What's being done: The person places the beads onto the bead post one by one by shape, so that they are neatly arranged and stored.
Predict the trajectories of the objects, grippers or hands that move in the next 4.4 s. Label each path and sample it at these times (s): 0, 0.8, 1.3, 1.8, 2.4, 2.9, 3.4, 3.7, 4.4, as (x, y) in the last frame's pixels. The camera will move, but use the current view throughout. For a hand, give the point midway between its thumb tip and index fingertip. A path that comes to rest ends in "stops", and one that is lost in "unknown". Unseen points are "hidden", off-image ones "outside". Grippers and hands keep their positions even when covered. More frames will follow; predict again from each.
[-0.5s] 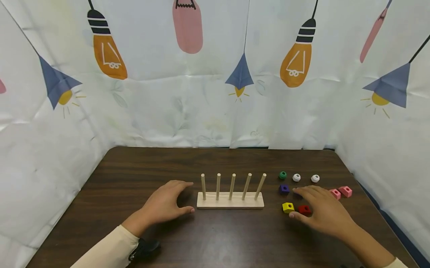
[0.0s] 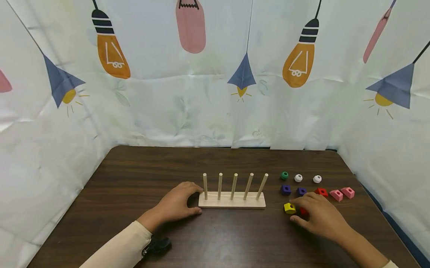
yellow block bead: (290, 208) (288, 205) (288, 196) (287, 185) (284, 178) (279, 173) (271, 170) (266, 168) (253, 170)
right hand: (286, 214) (286, 210) (287, 199) (286, 190) (282, 183) (277, 176) (271, 173) (265, 171) (250, 172)

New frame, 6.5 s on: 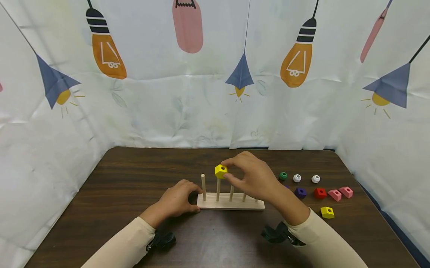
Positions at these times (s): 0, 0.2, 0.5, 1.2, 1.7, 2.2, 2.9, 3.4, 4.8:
yellow block bead: (221, 171) (218, 171) (212, 171) (204, 172) (201, 174) (202, 176) (203, 182) (204, 191) (205, 198)
right hand: (217, 173) (214, 172) (208, 172) (199, 173) (196, 177) (196, 177) (203, 175) (203, 183) (212, 208)

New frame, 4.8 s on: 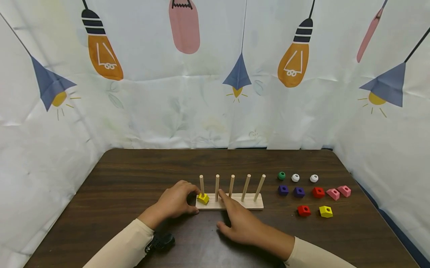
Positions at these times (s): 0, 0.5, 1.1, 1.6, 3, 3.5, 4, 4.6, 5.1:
red block bead: (304, 211) (304, 211) (304, 211) (304, 211) (288, 199) (281, 190) (277, 180) (273, 173) (267, 169)
right hand: (211, 209) (234, 219) (273, 208) (294, 212) (283, 204) (276, 194) (274, 183) (269, 176) (264, 173)

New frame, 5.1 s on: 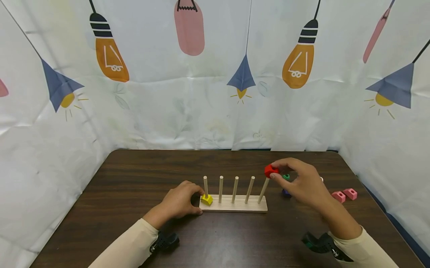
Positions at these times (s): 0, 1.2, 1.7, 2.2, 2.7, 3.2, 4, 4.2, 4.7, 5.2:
red block bead: (271, 170) (251, 172) (244, 173) (236, 173) (228, 173) (223, 174) (212, 174) (210, 173) (206, 173) (205, 176)
right hand: (268, 174) (246, 176) (239, 176) (231, 177) (222, 177) (216, 177) (205, 176) (203, 176) (198, 175) (196, 178)

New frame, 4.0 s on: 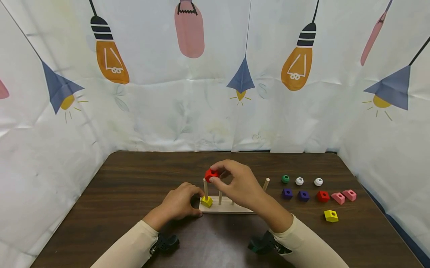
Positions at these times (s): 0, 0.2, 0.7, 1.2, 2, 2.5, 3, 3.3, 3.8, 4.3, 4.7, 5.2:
red block bead: (212, 175) (210, 175) (206, 175) (205, 178) (206, 187) (206, 196) stops
right hand: (205, 178) (203, 177) (198, 176) (196, 179) (204, 178) (205, 185) (205, 192) (210, 202) (224, 217) (258, 216) (290, 211) (318, 217)

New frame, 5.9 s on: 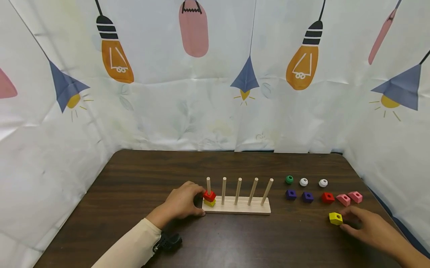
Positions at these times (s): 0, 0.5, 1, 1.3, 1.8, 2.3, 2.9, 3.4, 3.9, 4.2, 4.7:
yellow block bead: (335, 218) (325, 215) (307, 212) (300, 209) (292, 199) (289, 189) (286, 179) (280, 174) (277, 173) (274, 172) (265, 169)
right hand: (338, 225) (323, 222) (305, 218) (297, 215) (290, 204) (287, 193) (284, 184) (278, 178) (275, 178) (272, 176) (261, 173)

